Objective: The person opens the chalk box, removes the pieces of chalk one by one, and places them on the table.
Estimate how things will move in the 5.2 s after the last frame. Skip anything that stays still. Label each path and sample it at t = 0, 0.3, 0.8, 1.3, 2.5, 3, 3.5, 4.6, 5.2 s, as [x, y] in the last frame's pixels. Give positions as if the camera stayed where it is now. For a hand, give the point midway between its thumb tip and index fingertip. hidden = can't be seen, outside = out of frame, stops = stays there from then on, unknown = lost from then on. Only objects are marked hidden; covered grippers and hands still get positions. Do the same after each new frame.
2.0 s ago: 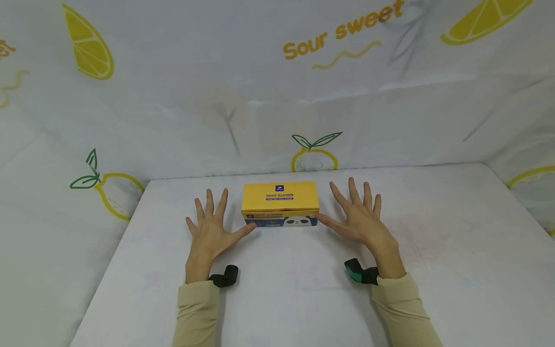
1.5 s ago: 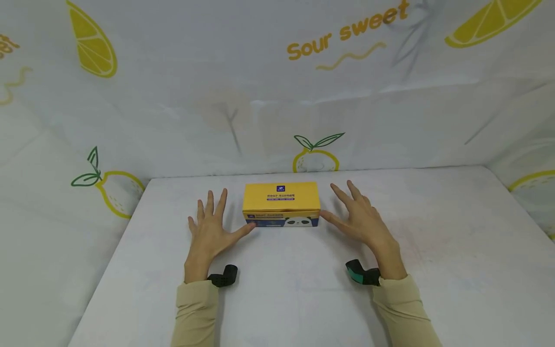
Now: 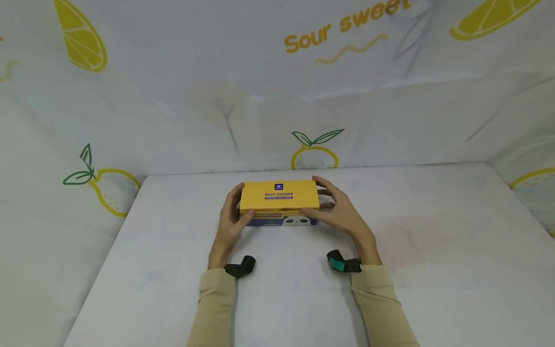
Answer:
left hand: [255, 197] [255, 196] [255, 197] [254, 197] [245, 199] [242, 198] [239, 198] [253, 195] [256, 197]

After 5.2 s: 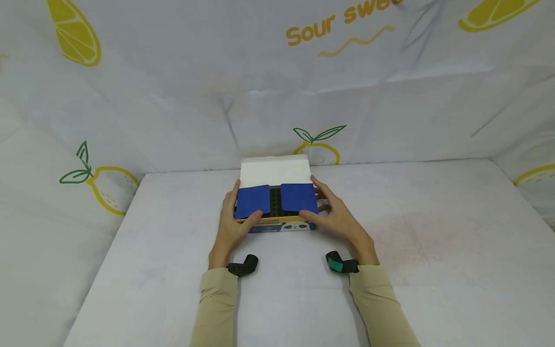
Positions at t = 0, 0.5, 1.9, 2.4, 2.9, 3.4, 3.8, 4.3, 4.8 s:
left hand: [256, 195] [252, 195] [236, 201] [245, 205] [253, 202] stops

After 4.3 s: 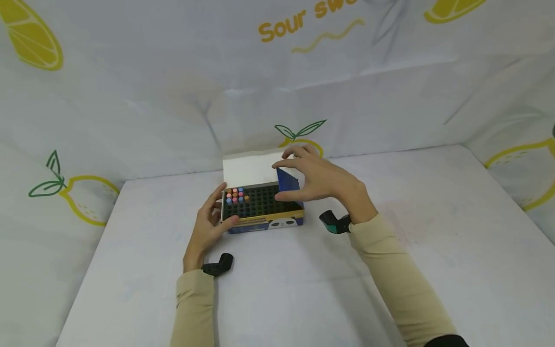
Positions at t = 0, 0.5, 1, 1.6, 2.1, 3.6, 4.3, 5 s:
orange chalk stick: [247, 198] [247, 198] [247, 198] [247, 198] [247, 198] [248, 197] [248, 191] [286, 205]
right hand: [283, 184] [322, 181] [313, 196] [301, 193] [301, 192] [252, 197] [252, 186] [294, 196]

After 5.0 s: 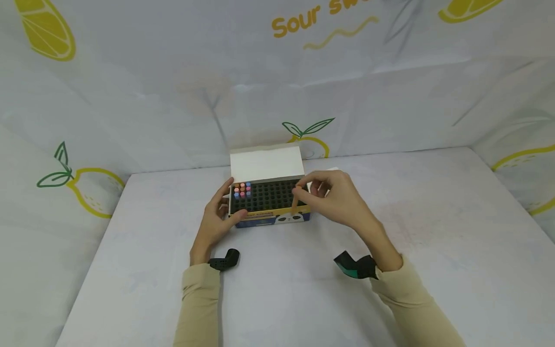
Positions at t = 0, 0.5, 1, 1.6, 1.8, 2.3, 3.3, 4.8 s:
orange chalk stick: [295, 201] [338, 242] stops
right hand: [302, 194] [340, 231] [338, 230] [336, 231] [337, 229] [325, 222] [258, 188] [249, 187]

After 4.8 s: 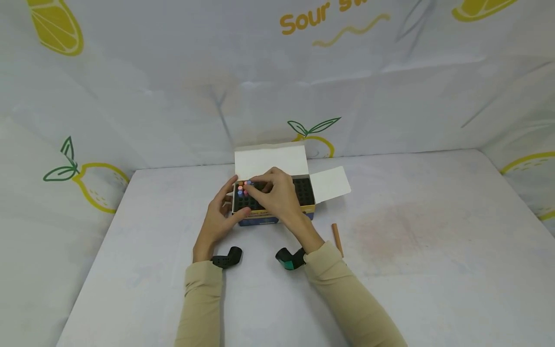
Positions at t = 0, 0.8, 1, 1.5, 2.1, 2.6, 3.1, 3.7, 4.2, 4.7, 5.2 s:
blue chalk stick: [250, 188] [251, 188] [258, 194] [290, 212] [340, 234] [353, 242] [352, 241] stops
right hand: [253, 185] [256, 178] [263, 185] [294, 205] [343, 225] [354, 231] [352, 228] [351, 228] [351, 228] [346, 224] [324, 218]

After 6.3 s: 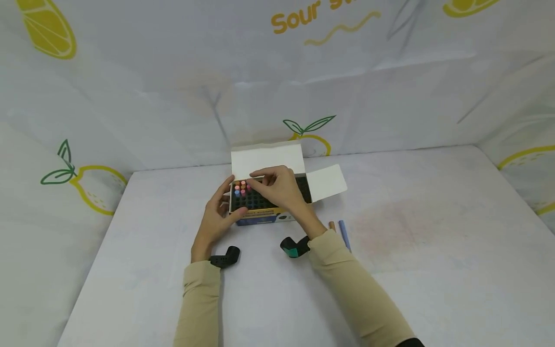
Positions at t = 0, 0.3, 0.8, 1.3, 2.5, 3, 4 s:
pink chalk stick: [249, 186] [249, 186] [248, 187] [246, 181] [265, 190] [294, 210] [362, 241]
right hand: [255, 180] [254, 186] [254, 188] [250, 180] [266, 181] [296, 201] [367, 234]

